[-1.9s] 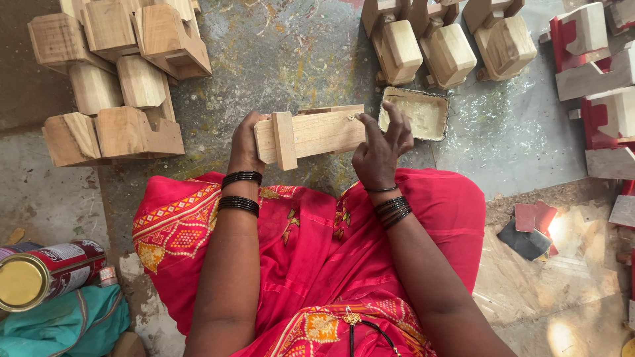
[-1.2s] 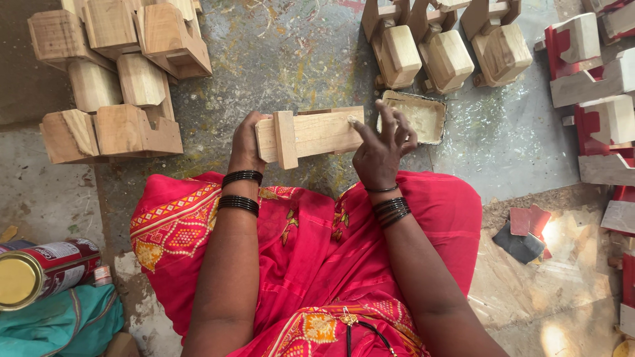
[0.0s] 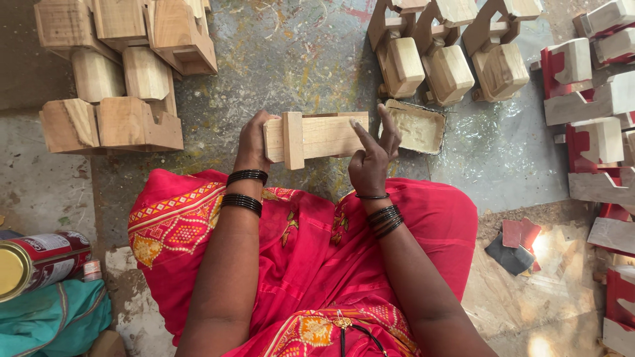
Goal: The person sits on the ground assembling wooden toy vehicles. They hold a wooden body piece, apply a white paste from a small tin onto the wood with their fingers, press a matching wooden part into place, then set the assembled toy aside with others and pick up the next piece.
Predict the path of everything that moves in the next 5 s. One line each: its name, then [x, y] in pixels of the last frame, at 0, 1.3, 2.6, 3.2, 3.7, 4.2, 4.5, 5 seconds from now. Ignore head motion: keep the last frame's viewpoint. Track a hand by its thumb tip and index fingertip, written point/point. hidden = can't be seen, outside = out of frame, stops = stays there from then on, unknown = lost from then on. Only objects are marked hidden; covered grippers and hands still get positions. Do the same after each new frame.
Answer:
unpainted wooden toy truck: [316, 137] [318, 136] [318, 138] [318, 138] [317, 144] [323, 161] [321, 155] [320, 152]
left hand: [269, 114]/[277, 118] [270, 116]/[276, 121] [270, 119]/[277, 123] [270, 121]/[280, 123] [272, 120]/[276, 124] [281, 130]/[286, 132] [277, 127]/[286, 128] [277, 127]/[284, 128]
right hand: [365, 153]/[348, 128] [363, 143]/[370, 118] [381, 142]/[363, 122] [377, 144]/[357, 133] [426, 138]/[433, 118] [397, 159]/[393, 139] [396, 162]/[389, 143] [394, 161]/[389, 149]

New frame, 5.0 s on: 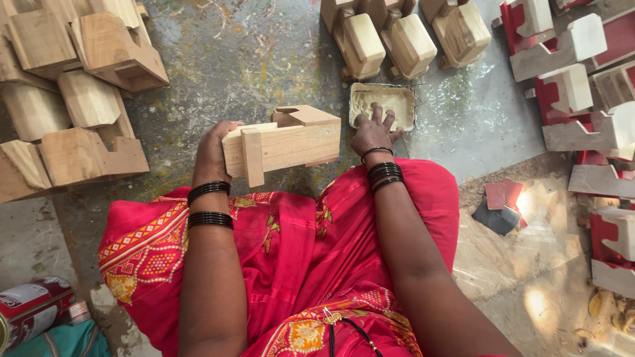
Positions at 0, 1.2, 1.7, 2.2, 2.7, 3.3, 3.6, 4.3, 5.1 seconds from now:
left hand: [231, 124]/[240, 123] [225, 127]/[235, 124] [222, 126]/[233, 123] [217, 128]/[228, 124] [218, 129]/[229, 123] [220, 128]/[230, 124] [221, 129]/[232, 125] stops
right hand: [362, 137]/[356, 126] [353, 149]/[349, 123] [349, 147]/[345, 121] [346, 143]/[344, 118] [343, 138]/[338, 117] [345, 137]/[343, 114] [348, 139]/[344, 116] [348, 139]/[339, 112] [347, 147]/[331, 116]

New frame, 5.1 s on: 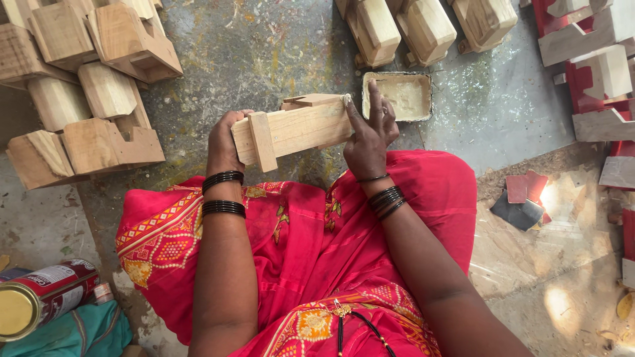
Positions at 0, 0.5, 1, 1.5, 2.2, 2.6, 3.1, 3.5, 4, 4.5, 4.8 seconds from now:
unpainted wooden toy truck: [293, 129] [293, 128] [293, 127] [294, 127] [306, 122] [307, 124] [311, 123] [314, 122] [306, 126] stops
left hand: [238, 115]/[250, 111] [237, 115]/[248, 111] [236, 114]/[248, 111] [239, 112]/[248, 108] [249, 111]/[252, 110] [250, 110]/[253, 105] [255, 108]/[243, 105] [255, 110]/[236, 109] [249, 113]/[232, 111] stops
right hand: [360, 137]/[344, 104] [360, 134]/[346, 93] [359, 137]/[337, 99] [344, 127]/[331, 99] [357, 135]/[328, 102] [353, 136]/[331, 100] [342, 121]/[331, 100] [409, 106]/[394, 87] [389, 107]/[377, 94] [394, 105]/[381, 86] [360, 138]/[335, 103]

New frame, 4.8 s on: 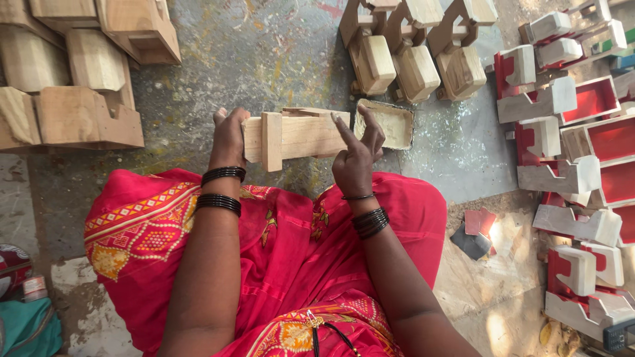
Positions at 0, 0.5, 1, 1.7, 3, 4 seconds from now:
unpainted wooden toy truck: [296, 136] [299, 133] [297, 133] [299, 136] [287, 127] [279, 135]
left hand: [245, 114]/[223, 110] [247, 115]/[223, 110] [246, 114]/[223, 110] [247, 115]/[225, 108] [233, 111]/[246, 113] [223, 115]/[229, 119]
right hand: [350, 157]/[333, 120] [351, 153]/[332, 122] [349, 155]/[321, 118] [361, 137]/[369, 92] [354, 173]/[340, 145] [369, 130]/[356, 118]

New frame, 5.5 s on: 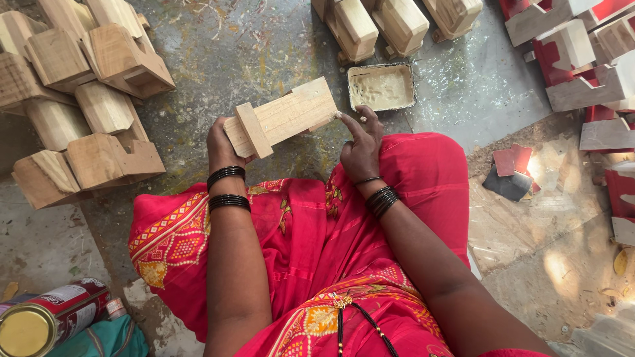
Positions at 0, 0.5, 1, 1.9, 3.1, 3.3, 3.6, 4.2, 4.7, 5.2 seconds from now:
unpainted wooden toy truck: [282, 118] [283, 116] [284, 116] [285, 116] [282, 116] [274, 112] [272, 106] [292, 119] [298, 113] [301, 115]
left hand: [228, 117]/[243, 116] [228, 116]/[244, 115] [229, 116]/[245, 114] [227, 115]/[244, 114] [226, 116]/[242, 114] [209, 106]/[234, 106] [215, 103]/[230, 100] [242, 120]/[232, 96] [251, 121]/[246, 91] [266, 127]/[257, 97]
right hand: [355, 144]/[341, 116] [355, 142]/[343, 115] [348, 147]/[331, 120] [334, 155]/[314, 131] [376, 128]/[365, 97] [398, 109]/[400, 84] [387, 101]/[389, 80] [386, 101]/[387, 81] [383, 102]/[383, 84] [382, 104]/[380, 85]

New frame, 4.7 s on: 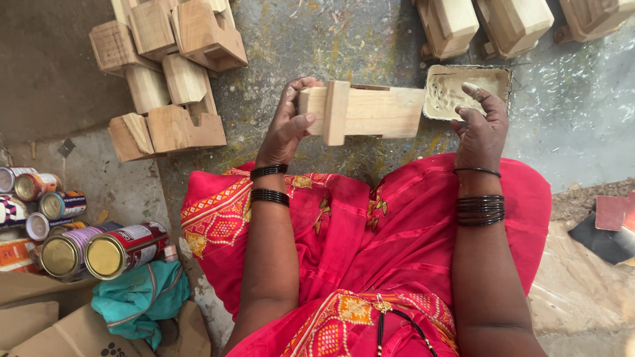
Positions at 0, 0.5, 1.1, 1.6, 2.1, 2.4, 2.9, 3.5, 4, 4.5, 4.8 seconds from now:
unpainted wooden toy truck: [361, 111] [364, 114] [347, 94] [331, 78] [337, 71] [345, 83] [347, 92] [347, 92] [351, 82] [368, 99] [369, 97]
left hand: [309, 116]/[311, 81] [323, 125]/[321, 89] [345, 132]/[333, 98] [346, 125]/[334, 94] [363, 136]/[368, 119] [367, 147]/[378, 135] [369, 169]/[364, 153] [315, 90]/[297, 93] [390, 131]/[374, 95] [370, 141]/[379, 120] [364, 146]/[375, 119]
right hand: [464, 111]/[470, 89] [462, 113]/[466, 90] [466, 112]/[471, 89] [464, 112]/[468, 89] [472, 108]/[477, 84] [472, 109]/[467, 85] [458, 102]/[442, 87] [476, 92]/[470, 80] [463, 97]/[465, 73] [456, 91]/[445, 60] [442, 88]/[421, 54]

